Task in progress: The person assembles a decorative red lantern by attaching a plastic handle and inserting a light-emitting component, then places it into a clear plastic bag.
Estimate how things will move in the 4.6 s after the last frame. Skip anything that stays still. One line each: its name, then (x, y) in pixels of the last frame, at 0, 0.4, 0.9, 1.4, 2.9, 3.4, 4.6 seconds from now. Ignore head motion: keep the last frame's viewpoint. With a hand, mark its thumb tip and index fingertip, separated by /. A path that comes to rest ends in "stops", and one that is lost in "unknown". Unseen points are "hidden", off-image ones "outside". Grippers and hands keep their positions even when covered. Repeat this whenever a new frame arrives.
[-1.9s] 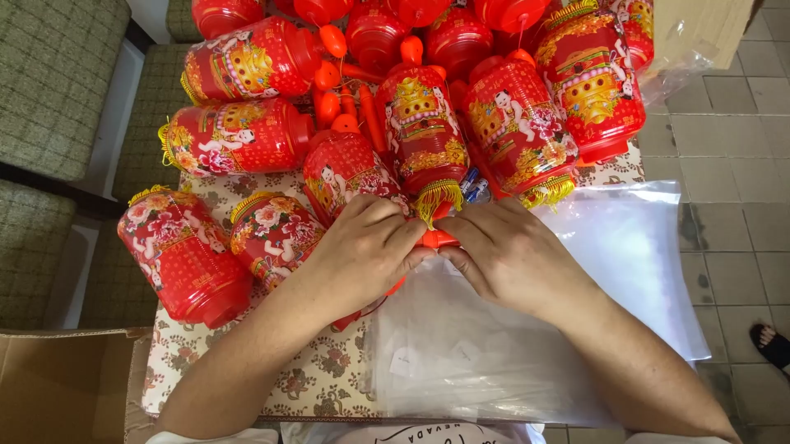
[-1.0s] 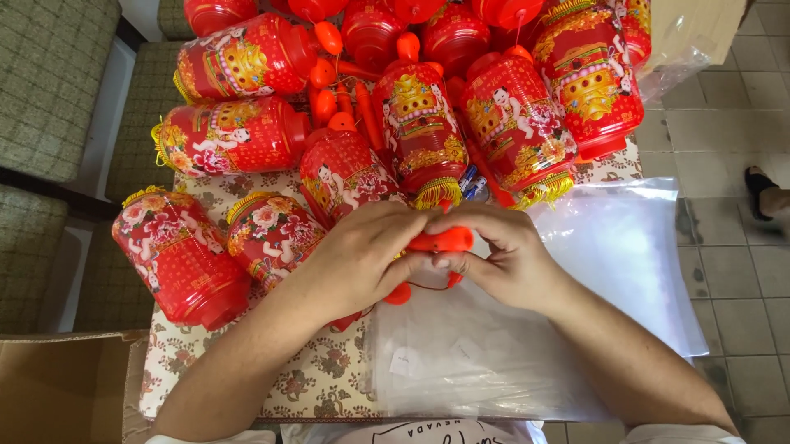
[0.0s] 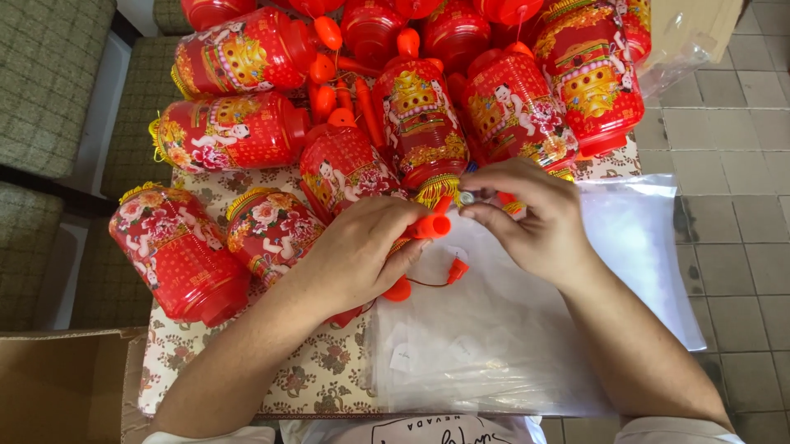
red plastic handle tube: (427, 228) (434, 248) (439, 251) (436, 257) (437, 248) (436, 252) (495, 205)
blue and white battery: (468, 197) (485, 247) (504, 221) (475, 253) (473, 211) (464, 234) (521, 178)
left hand: (421, 241)/(426, 216) (431, 258)/(443, 234) (434, 271)/(438, 247) (440, 281)/(440, 255) (431, 269)/(437, 241) (433, 272)/(437, 246) (442, 313)/(457, 299)
right hand: (458, 209)/(460, 180) (509, 250)/(516, 234) (500, 228)/(519, 170) (463, 262)/(457, 222) (484, 221)/(476, 200) (471, 234)/(457, 212) (506, 206)/(488, 182)

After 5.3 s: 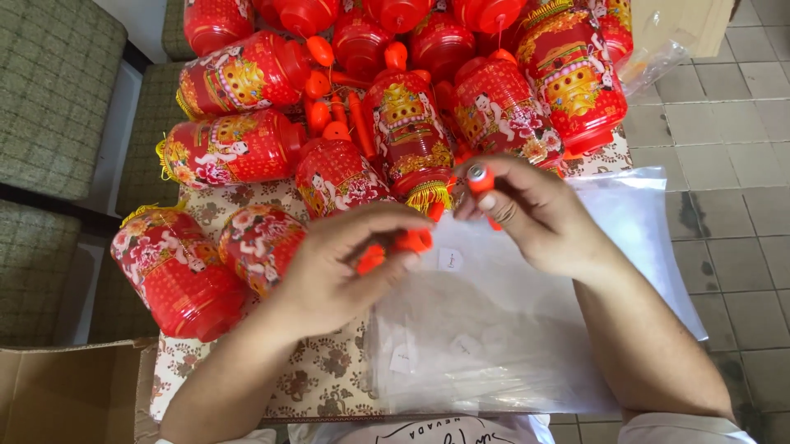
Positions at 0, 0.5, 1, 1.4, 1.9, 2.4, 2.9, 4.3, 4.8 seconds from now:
red plastic handle tube: (485, 196) (466, 227) (465, 230) (458, 228) (457, 230) (452, 228) (453, 229) (446, 230) (446, 243)
blue and white battery: (476, 174) (432, 230) hidden hidden hidden hidden hidden hidden hidden
left hand: (414, 260)/(424, 227) (412, 245)/(422, 218) (421, 242)/(427, 216) (415, 242)/(425, 217) (413, 249)/(420, 226) (406, 241)/(414, 219) (408, 244)/(415, 220) (413, 245)/(409, 229) (415, 255)/(414, 245)
right hand: (483, 201)/(465, 178) (450, 253)/(445, 217) (450, 251)/(451, 219) (455, 242)/(439, 217) (447, 248)/(452, 223) (441, 249)/(450, 220) (440, 254)/(448, 217) (436, 240)/(438, 215) (437, 253)/(437, 235)

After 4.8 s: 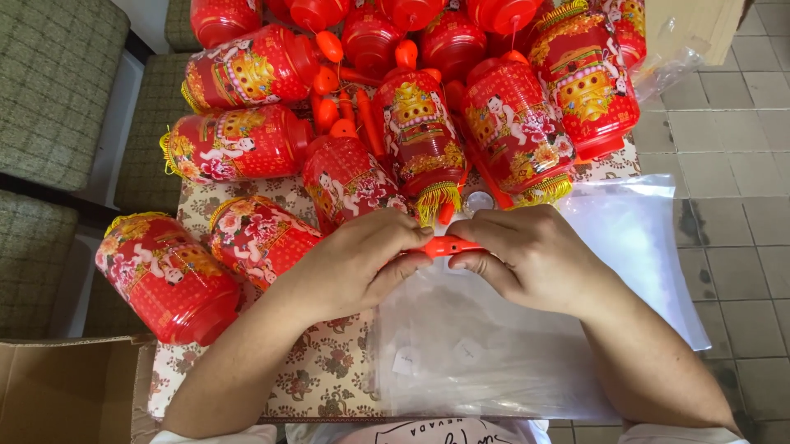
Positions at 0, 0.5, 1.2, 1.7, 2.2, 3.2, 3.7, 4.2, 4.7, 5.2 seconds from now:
red decorative lantern: (263, 241) (263, 241) (263, 241) (309, 260) (321, 286) (401, 228) (399, 221) (397, 227) (398, 235) (389, 232)
red plastic handle tube: (458, 247) (451, 235) (470, 236) (530, 222) (522, 212) (489, 225) (485, 228) (486, 227) (486, 225) (485, 216)
red handle cap with wire: (428, 247) (421, 234) (429, 234) (490, 217) (502, 180) (494, 171) (487, 167) (486, 169) (485, 169) (486, 158)
left hand: (427, 258)/(426, 248) (426, 245)/(425, 230) (412, 248)/(419, 198) (326, 321)/(344, 218) (315, 361)/(339, 221) (333, 195)/(380, 192) (342, 205)/(374, 162) (344, 211)/(378, 146) (341, 198)/(383, 123) (324, 215)/(375, 117)
right hand: (449, 256)/(449, 238) (449, 242)/(438, 220) (462, 244)/(444, 227) (525, 230)/(498, 212) (533, 217)/(497, 198) (500, 226)/(472, 197) (499, 228)/(468, 195) (500, 227)/(468, 191) (500, 227)/(469, 207) (505, 212)/(469, 173)

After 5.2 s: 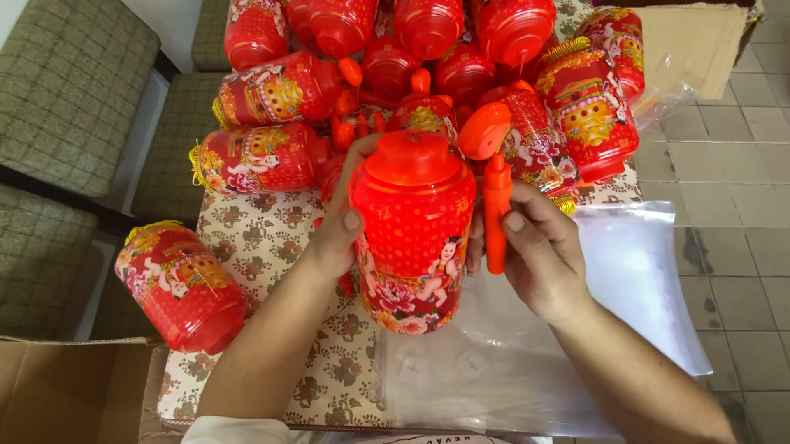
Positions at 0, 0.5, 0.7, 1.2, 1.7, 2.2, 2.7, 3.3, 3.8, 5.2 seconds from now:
red plastic handle tube: (496, 227) (488, 241) stops
red handle cap with wire: (497, 174) (482, 192) stops
left hand: (353, 219)/(398, 135) (350, 241)/(411, 145) (355, 238)/(412, 145) (353, 228)/(408, 149) stops
right hand: (514, 223)/(481, 187) (499, 239)/(475, 200) (500, 236)/(473, 199) (508, 240)/(475, 204) stops

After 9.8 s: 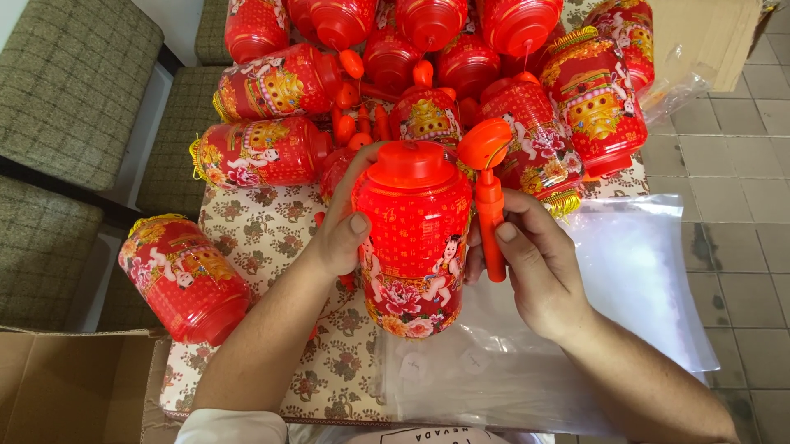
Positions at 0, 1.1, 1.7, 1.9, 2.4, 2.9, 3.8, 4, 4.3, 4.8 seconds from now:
left hand: (359, 226)/(410, 145) (358, 225)/(411, 145) (359, 227)/(410, 146) (361, 225)/(410, 147) (374, 211)/(406, 143) (378, 209)/(414, 157) (363, 206)/(403, 158) stops

